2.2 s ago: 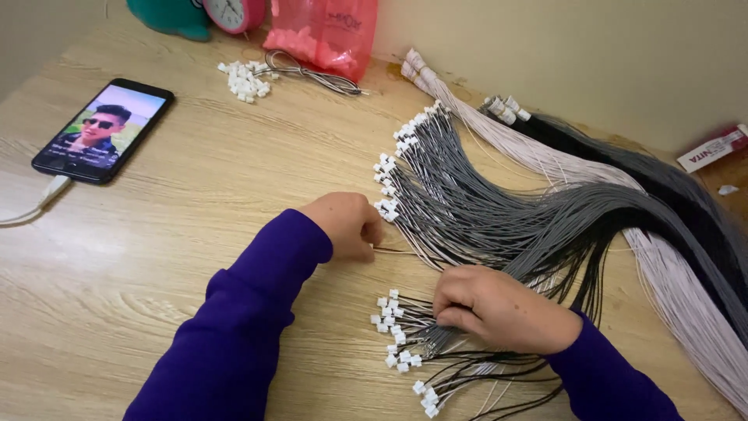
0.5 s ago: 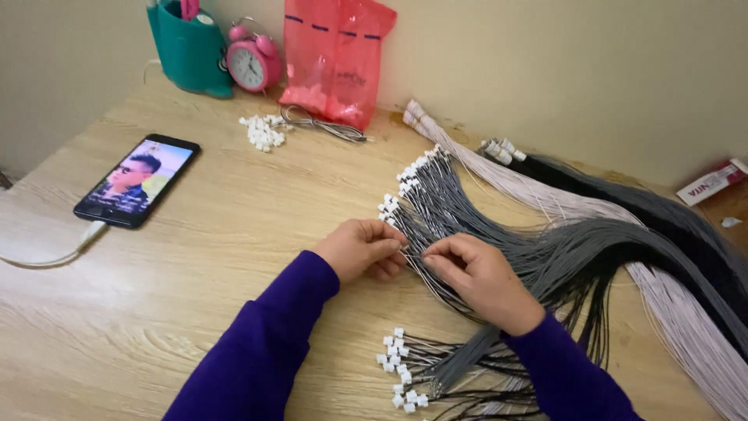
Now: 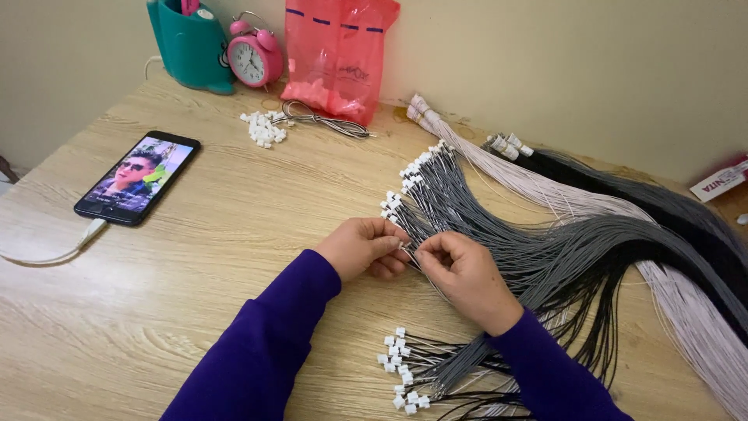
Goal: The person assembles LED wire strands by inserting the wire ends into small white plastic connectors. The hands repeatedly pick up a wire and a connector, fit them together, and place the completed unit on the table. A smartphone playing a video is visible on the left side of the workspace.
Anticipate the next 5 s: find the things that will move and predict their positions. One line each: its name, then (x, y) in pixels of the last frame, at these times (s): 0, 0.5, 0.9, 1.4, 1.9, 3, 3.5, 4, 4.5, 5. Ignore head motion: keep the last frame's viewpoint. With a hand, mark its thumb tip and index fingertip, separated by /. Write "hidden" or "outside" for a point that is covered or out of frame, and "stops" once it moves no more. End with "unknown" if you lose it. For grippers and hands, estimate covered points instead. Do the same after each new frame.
bundle of loose gray wires: (477, 349) (477, 349) (477, 349) (477, 349) (477, 349) (512, 291) (498, 196) (484, 237) (552, 315) (567, 305)
left hand: (399, 242)/(407, 240) (403, 243)/(410, 243) (404, 244)/(410, 241) (404, 241)/(411, 240) (406, 242)/(412, 240) (437, 245)/(429, 214) (432, 196)/(428, 174) (410, 196)/(412, 161) (395, 246)/(399, 248) (400, 253)/(400, 252)
right hand: (420, 255)/(417, 255) (425, 251)/(422, 258) (424, 251)/(423, 259) (422, 249)/(421, 256) (422, 248)/(419, 252) (510, 292)/(498, 296) (501, 203)/(490, 196) (484, 235)/(481, 238) (543, 327)/(532, 341) (537, 357)/(502, 352)

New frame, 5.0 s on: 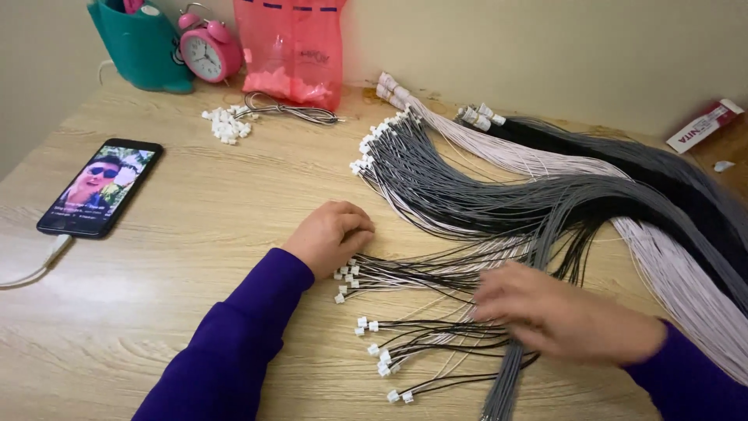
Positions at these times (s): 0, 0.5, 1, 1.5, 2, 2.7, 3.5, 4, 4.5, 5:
white connector with wires: hidden (358, 254) (366, 225) (373, 219) (372, 216) (371, 216) (378, 211) (367, 220) (369, 218) hidden
white connector with wires: hidden hidden hidden hidden hidden hidden hidden hidden (362, 239) (370, 225)
left hand: (372, 234)/(373, 232) (360, 252)/(360, 246) (364, 230)/(366, 224) (370, 221)/(371, 215) (369, 218)/(374, 208) (365, 216)/(370, 206) (373, 210)/(373, 191) (357, 225)/(358, 220) (359, 239)/(364, 236) (363, 224)/(373, 218)
right hand: (507, 320)/(472, 318) (393, 265)/(405, 264) (396, 227)/(394, 226) (392, 226)/(388, 220) (397, 222)/(394, 221) (393, 218)/(394, 221) (395, 211)/(393, 212) (388, 234)/(375, 227) (386, 233)/(383, 233) (387, 229)/(382, 229)

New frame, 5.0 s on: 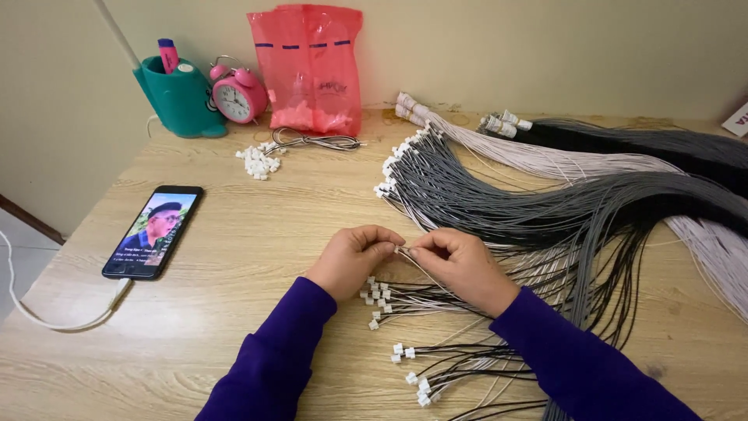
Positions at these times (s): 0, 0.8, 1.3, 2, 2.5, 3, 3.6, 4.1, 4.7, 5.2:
small bunch of gray wires: hidden hidden hidden hidden hidden hidden hidden hidden (561, 373) (474, 275)
right hand: (414, 253)/(409, 253) (418, 256)/(421, 260) (414, 256)/(419, 261) (417, 272)/(416, 262) (413, 269)/(413, 266) (406, 293)/(416, 288) (423, 273)/(438, 274) (526, 348)/(531, 346) (560, 401)/(566, 389) (486, 270)/(481, 282)

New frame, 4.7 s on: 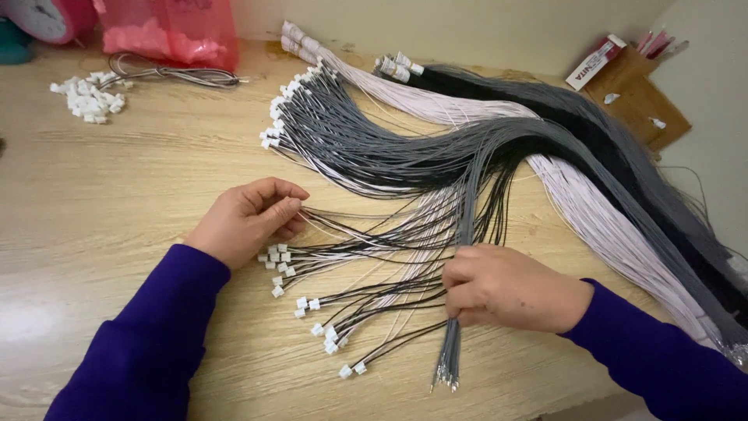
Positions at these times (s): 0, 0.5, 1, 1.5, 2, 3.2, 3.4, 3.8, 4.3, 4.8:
white connector with wires: (298, 207) (300, 210) (300, 212) (297, 207) (296, 206) (294, 199) (293, 193) stops
small bunch of gray wires: (453, 298) (374, 217) (337, 191) (310, 183) stops
left hand: (299, 204)/(306, 198) (300, 207)/(306, 198) (302, 205)/(306, 180) (299, 199)/(303, 185) (295, 195)/(299, 191) (292, 196)/(300, 196) (287, 192)/(298, 186) stops
right hand: (453, 322)/(458, 311) (386, 211)/(382, 224) (346, 195)/(347, 205) (317, 184)/(311, 193) (317, 187)/(312, 189) (316, 194)/(313, 190) (318, 192)/(316, 187) (315, 196)/(315, 190) (313, 195)/(315, 192) (309, 197)/(314, 196)

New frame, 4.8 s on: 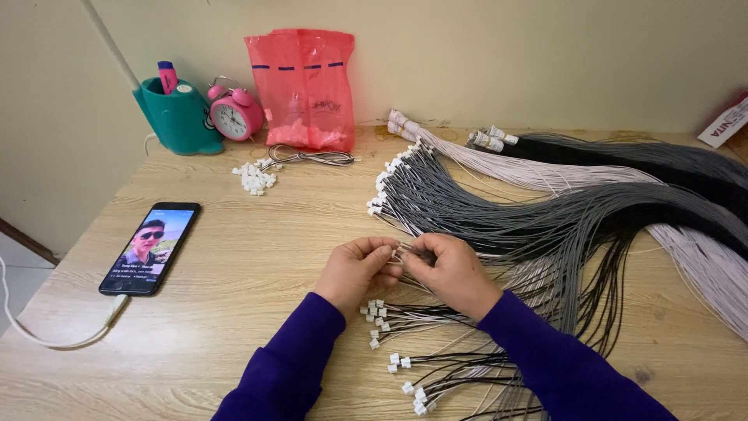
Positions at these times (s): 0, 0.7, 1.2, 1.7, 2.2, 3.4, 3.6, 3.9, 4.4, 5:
white connector with wires: (395, 251) (408, 240) (400, 244) (392, 247) (384, 250) hidden hidden hidden hidden hidden
white connector with wires: hidden (387, 266) (394, 253) (400, 250) (388, 263) hidden hidden hidden hidden hidden
white connector with wires: hidden hidden hidden hidden (381, 303) (393, 256) (391, 256) (393, 256) stops
left hand: (389, 249)/(396, 245) (384, 251)/(391, 247) (393, 257)/(395, 247) (391, 249)/(395, 244) (389, 306)/(390, 291) (387, 255)/(394, 251) stops
right hand: (405, 259)/(409, 258) (411, 245)/(409, 247) (406, 258)/(402, 260) (407, 256)/(403, 253) (406, 267)/(398, 265) stops

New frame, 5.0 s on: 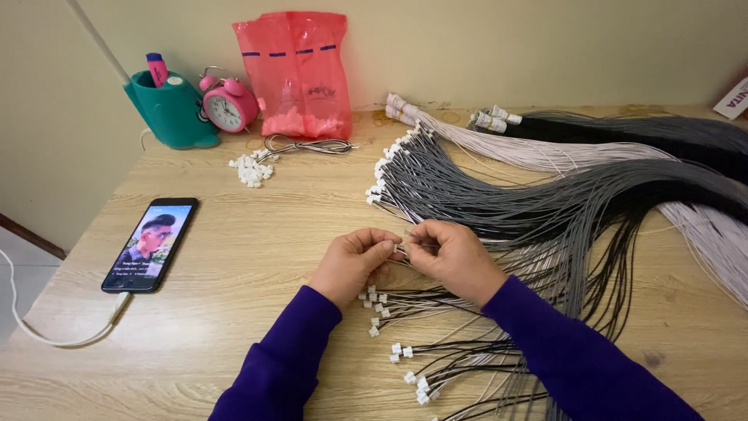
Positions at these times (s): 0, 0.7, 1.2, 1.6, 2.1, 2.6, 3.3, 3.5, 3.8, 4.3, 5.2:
small bunch of gray wires: (411, 237) (405, 247) (400, 254) (400, 252) (400, 248) (406, 240) (408, 241) (410, 240) (411, 239) (408, 243) (399, 247)
white connector with wires: hidden hidden (376, 295) (388, 254) (393, 252) (392, 249) (389, 247) (389, 247) (391, 248) (395, 249) (385, 251)
left hand: (392, 245)/(396, 241) (387, 246)/(389, 234) (374, 292)/(378, 284) (382, 260)/(387, 249) (389, 253)/(394, 247) (389, 251)/(393, 244) (384, 245)/(390, 240) (385, 246)/(392, 241) (387, 245)/(394, 242) (392, 247)/(394, 242) (370, 279)/(371, 269)
right hand: (406, 251)/(407, 248) (397, 261)/(384, 258) (402, 258)/(398, 260) (403, 257)/(400, 259) (404, 253)/(399, 254) (406, 250)/(404, 248) (408, 252)/(407, 255) (407, 251)/(409, 253) (406, 252)/(408, 256) (403, 253)/(406, 256) (397, 254)/(399, 252)

